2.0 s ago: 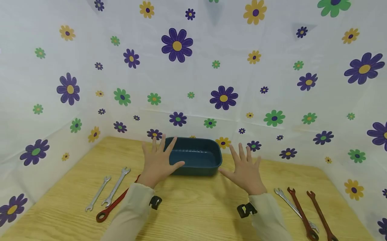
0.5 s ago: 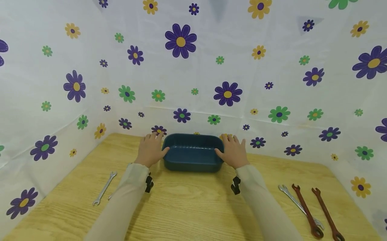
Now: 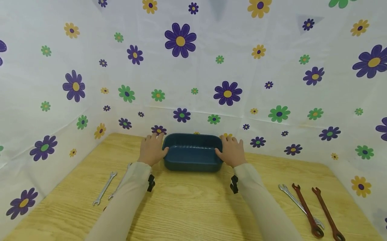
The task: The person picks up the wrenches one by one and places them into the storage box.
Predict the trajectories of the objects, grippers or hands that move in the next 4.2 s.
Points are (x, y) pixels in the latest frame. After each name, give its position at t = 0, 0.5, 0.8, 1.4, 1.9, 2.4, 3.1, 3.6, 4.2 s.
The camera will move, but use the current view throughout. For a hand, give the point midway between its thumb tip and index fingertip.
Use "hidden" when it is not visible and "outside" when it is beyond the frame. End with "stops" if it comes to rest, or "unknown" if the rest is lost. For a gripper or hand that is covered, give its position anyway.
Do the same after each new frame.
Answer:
right hand: (211, 141) (211, 142) (211, 144) (212, 146) (214, 148) (216, 150) stops

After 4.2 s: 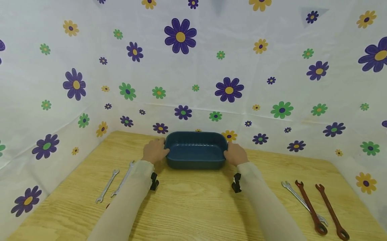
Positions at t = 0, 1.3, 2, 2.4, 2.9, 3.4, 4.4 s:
dark blue storage box: (196, 151) (208, 158) (215, 176) (218, 183) (221, 189) stops
left hand: (162, 144) (170, 149) (174, 165) (174, 172) (176, 177) (176, 179) (180, 173)
right hand: (219, 148) (235, 159) (245, 177) (249, 185) (253, 191) (253, 194) (251, 184)

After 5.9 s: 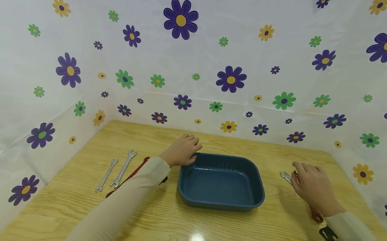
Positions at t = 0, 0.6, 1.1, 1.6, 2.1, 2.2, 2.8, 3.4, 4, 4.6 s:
right hand: (281, 166) (290, 172) (290, 178) (289, 181) (289, 183) (289, 183) (288, 183) (288, 184) (290, 185) (293, 188)

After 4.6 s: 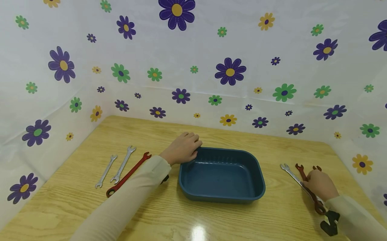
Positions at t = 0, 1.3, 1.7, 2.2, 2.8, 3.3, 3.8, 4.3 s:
red combination wrench: (310, 188) (313, 188) (312, 185) (313, 180) (306, 172) (302, 165) (292, 159) (277, 152)
right hand: (292, 181) (294, 180) (294, 178) (294, 176) (289, 169) (285, 164) (275, 159) (262, 151)

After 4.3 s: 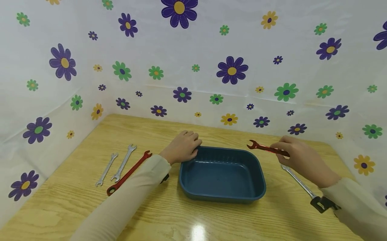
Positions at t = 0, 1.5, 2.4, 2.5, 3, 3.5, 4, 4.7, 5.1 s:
red combination wrench: (278, 152) (224, 154) (214, 161) stops
right hand: (263, 151) (216, 153) (205, 160) (205, 161) stops

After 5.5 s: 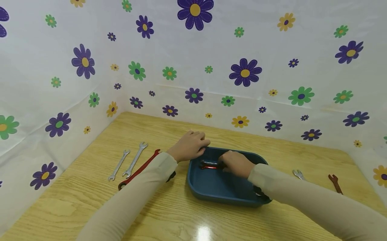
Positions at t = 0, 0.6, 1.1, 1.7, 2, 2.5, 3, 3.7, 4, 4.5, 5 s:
right hand: (214, 166) (219, 157) (233, 139) (251, 134) (258, 135) (268, 139) (286, 146) (304, 156) (308, 162) (310, 173) (306, 182)

